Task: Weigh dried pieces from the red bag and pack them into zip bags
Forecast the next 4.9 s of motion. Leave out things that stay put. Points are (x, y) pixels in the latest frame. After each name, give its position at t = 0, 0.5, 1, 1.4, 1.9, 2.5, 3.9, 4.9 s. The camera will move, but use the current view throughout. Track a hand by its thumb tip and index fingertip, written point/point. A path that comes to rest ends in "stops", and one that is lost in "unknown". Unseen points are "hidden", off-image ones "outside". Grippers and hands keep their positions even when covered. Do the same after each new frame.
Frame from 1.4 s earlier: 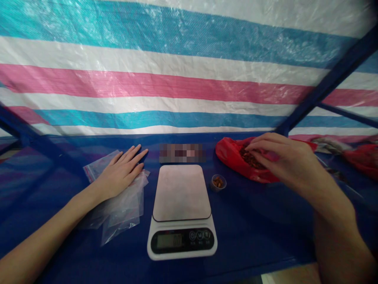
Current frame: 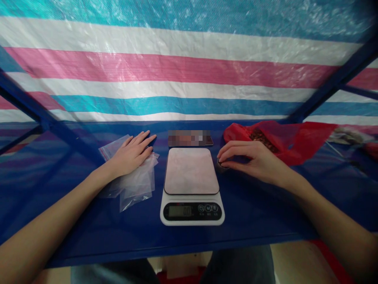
left hand: (152, 147)/(156, 137) (152, 147)/(156, 136) (152, 147)/(156, 137) (152, 147)/(157, 137) (153, 143)/(152, 127) (157, 157)/(154, 135) (155, 152)/(155, 134) (156, 153)/(158, 136)
right hand: (223, 165)/(221, 166) (267, 130)/(266, 133) (255, 135)/(254, 140) (246, 142)/(236, 135) (247, 142)/(235, 137) (245, 142)/(234, 138) (223, 159)/(222, 159) (265, 139)/(259, 141)

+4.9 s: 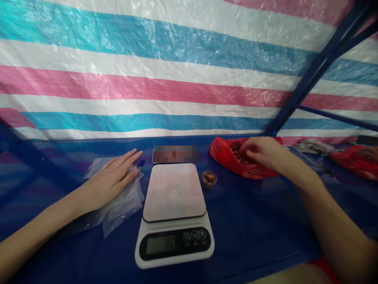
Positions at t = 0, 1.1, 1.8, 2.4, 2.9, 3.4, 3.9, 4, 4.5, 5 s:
small clear plastic cup: (209, 180) (209, 180) (209, 180) (209, 180) (209, 180) (209, 180) (207, 178) (208, 176) (190, 167) (179, 174)
left hand: (138, 172)/(141, 153) (139, 173)/(142, 154) (140, 173)/(142, 155) (140, 173)/(143, 155) (139, 172)/(141, 153) (138, 172)/(141, 153) (139, 172)/(142, 153) (140, 172)/(142, 154) (139, 172)/(143, 153) (143, 168)/(151, 151)
right hand: (246, 151)/(241, 154) (230, 147)/(229, 147) (209, 174)/(204, 176) (217, 162)/(209, 167) (218, 245)/(199, 240) (213, 211)/(202, 211) (210, 184)/(197, 152) (210, 181)/(198, 149) (189, 176)/(179, 141) (185, 181)/(176, 142)

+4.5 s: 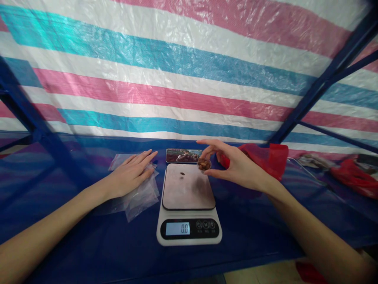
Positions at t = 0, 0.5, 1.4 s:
small clear plastic cup: (204, 166) (193, 172) (193, 174)
small brown dried piece: (182, 174) (182, 174) (196, 165)
left hand: (155, 169)/(157, 153) (161, 165)/(166, 151) (194, 162)/(197, 164)
right hand: (204, 173)/(196, 144) (199, 178)/(192, 145) (214, 157)/(211, 138)

